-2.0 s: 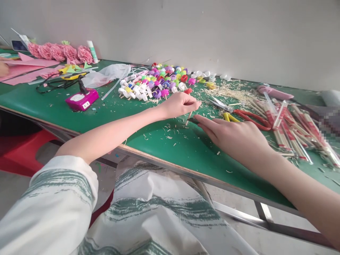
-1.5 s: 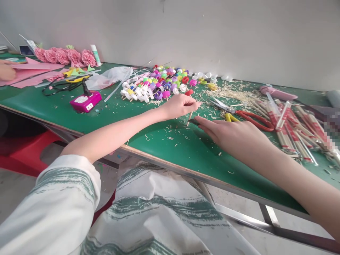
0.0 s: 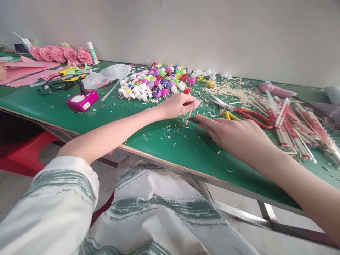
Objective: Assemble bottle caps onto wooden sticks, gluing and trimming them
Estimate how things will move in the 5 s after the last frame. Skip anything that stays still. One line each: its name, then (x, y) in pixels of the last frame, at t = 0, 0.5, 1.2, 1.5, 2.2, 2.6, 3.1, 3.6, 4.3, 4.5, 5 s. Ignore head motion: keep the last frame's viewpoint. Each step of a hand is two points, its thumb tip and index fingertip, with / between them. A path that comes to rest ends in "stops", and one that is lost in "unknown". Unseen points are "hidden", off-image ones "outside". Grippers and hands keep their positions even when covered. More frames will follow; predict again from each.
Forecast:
right hand: (207, 127)/(197, 117) (205, 130)/(196, 119) (206, 126)/(199, 118) (206, 127)/(198, 119) (203, 132)/(196, 124) (210, 130)/(198, 120) (213, 129)/(199, 120) (215, 128)/(198, 119) (203, 128)/(197, 119) (205, 126)/(198, 118) (207, 127)/(199, 119)

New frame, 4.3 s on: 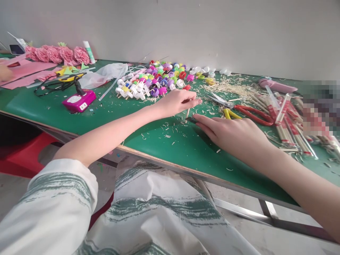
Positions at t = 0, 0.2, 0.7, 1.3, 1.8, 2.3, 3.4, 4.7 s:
left hand: (201, 100)/(185, 108) (202, 101)/(186, 108) (203, 100)/(186, 106) (203, 99)/(185, 106) (203, 100)/(186, 106) (202, 99)/(187, 107) (199, 102)/(186, 107) (198, 102)/(192, 110)

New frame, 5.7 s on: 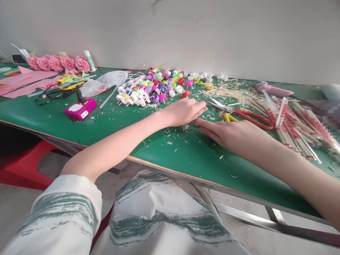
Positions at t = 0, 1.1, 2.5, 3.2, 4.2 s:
left hand: (205, 109)/(200, 113) (204, 109)/(197, 116) (196, 105)/(188, 114) (198, 107)/(193, 116) (198, 109)/(196, 118)
right hand: (204, 130)/(197, 122) (199, 130)/(191, 125) (196, 128)/(191, 120) (199, 129)/(192, 120) (198, 131)/(192, 123)

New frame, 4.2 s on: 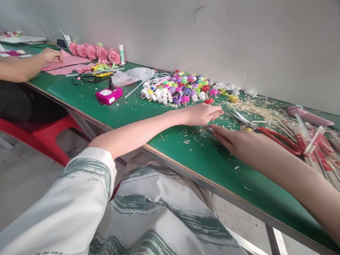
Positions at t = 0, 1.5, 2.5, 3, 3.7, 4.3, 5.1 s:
left hand: (222, 115)/(217, 123) (219, 113)/(214, 122) (216, 115)/(218, 122) (220, 117)/(220, 125) (213, 118)/(218, 125) (212, 117)/(217, 124) (215, 118)/(217, 125)

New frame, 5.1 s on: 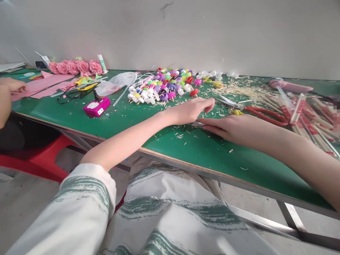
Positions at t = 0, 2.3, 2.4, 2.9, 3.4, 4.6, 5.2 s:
red and black utility knife: (202, 125) hidden (218, 122) (210, 121) (210, 121) (209, 125) (208, 123)
left hand: (202, 110)/(205, 116) (196, 105)/(202, 110) (196, 105)/(203, 110) (198, 106)/(203, 112) (196, 107)/(202, 112) (202, 106)/(206, 113) (202, 106)/(204, 112)

